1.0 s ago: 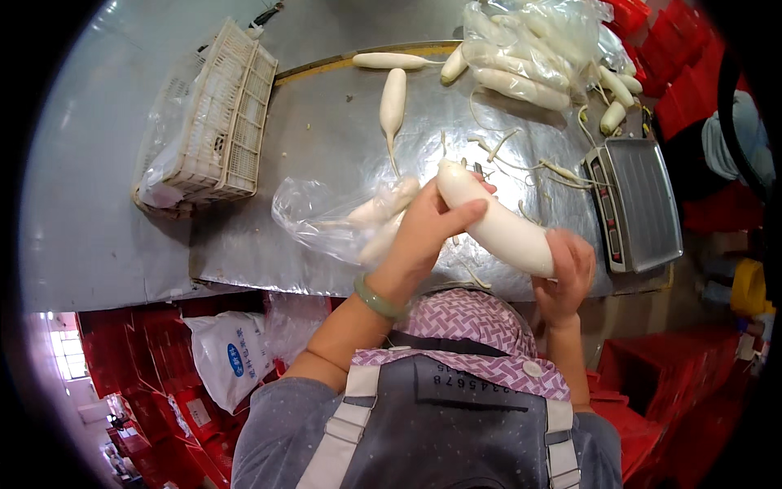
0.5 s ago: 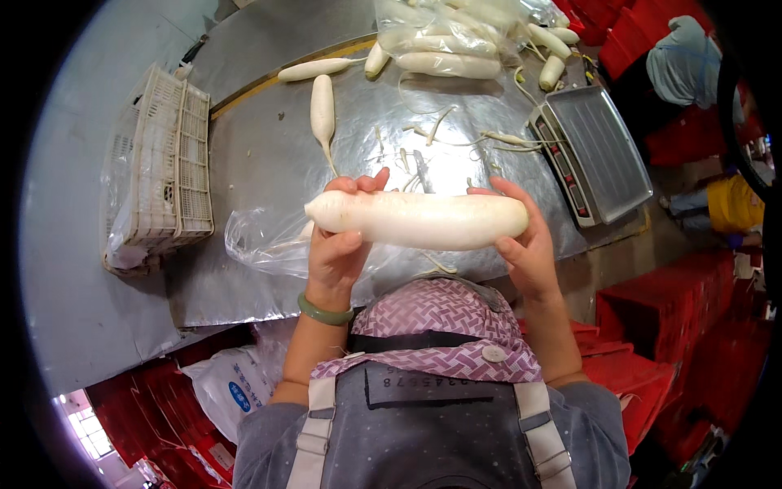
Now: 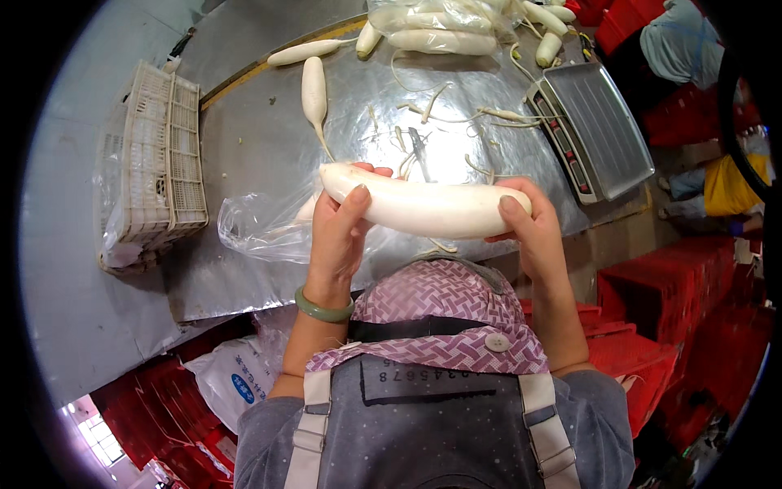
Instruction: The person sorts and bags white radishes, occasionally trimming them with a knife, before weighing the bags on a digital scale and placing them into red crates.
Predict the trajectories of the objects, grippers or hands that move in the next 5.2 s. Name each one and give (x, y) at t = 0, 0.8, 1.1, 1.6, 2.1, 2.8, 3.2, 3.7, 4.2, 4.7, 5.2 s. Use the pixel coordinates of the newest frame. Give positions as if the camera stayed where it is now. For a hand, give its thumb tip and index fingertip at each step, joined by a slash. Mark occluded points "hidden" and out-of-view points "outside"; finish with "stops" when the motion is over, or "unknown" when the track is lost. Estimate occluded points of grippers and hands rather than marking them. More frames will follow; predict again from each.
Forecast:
large trimmed white radish: (425, 205) (634, 349) (603, 412) hidden hidden hidden hidden hidden hidden hidden hidden
thick white radish with long root: (314, 92) (314, 92) (314, 92) (314, 92) (314, 92) (247, 129) (225, 185) (295, 220) (612, 359) hidden hidden
left hand: (364, 187)/(370, 166) (463, 181)/(478, 166) (377, 176)/(390, 160) (273, 223)/(264, 193) (213, 219)/(206, 206) (243, 182)/(250, 159) (229, 189)/(240, 162) (294, 217)/(305, 192) (333, 226)/(340, 204) (318, 231)/(324, 210) (243, 217)/(243, 206)
right hand: (502, 200)/(495, 192) (617, 364)/(621, 347) (621, 409)/(633, 423) (485, 189)/(484, 161) (320, 115)/(352, 98) (294, 154)/(268, 107) (302, 198)/(243, 171) (358, 266)/(325, 216) (604, 364)/(603, 341) (630, 378)/(644, 393) (496, 153)/(503, 128)

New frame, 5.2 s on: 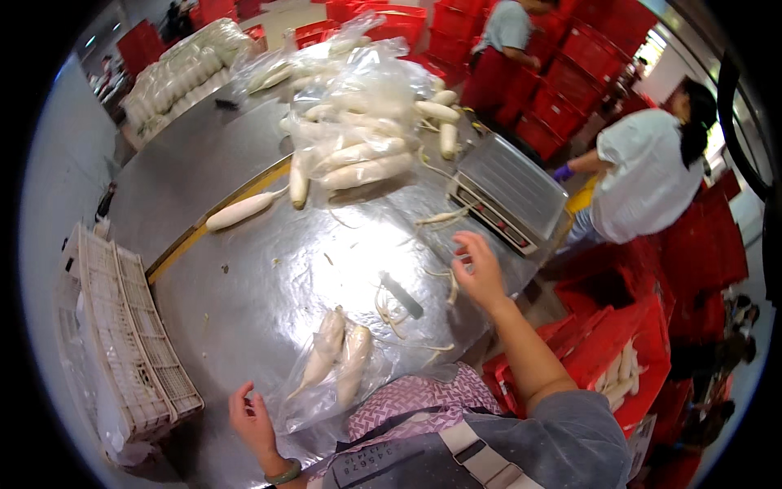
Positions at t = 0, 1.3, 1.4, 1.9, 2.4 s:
tapered white radish with long root: (299, 180) (295, 224) (300, 249) (369, 322) (408, 372)
left hand: (257, 398)/(251, 387) (249, 382)/(226, 369) (250, 381)/(226, 367) (294, 320)/(302, 287) (321, 337)/(325, 314)
right hand: (458, 261)/(456, 240) (316, 237)/(310, 232) (334, 262)/(321, 253) (443, 322)/(381, 326) (457, 374)/(447, 321)

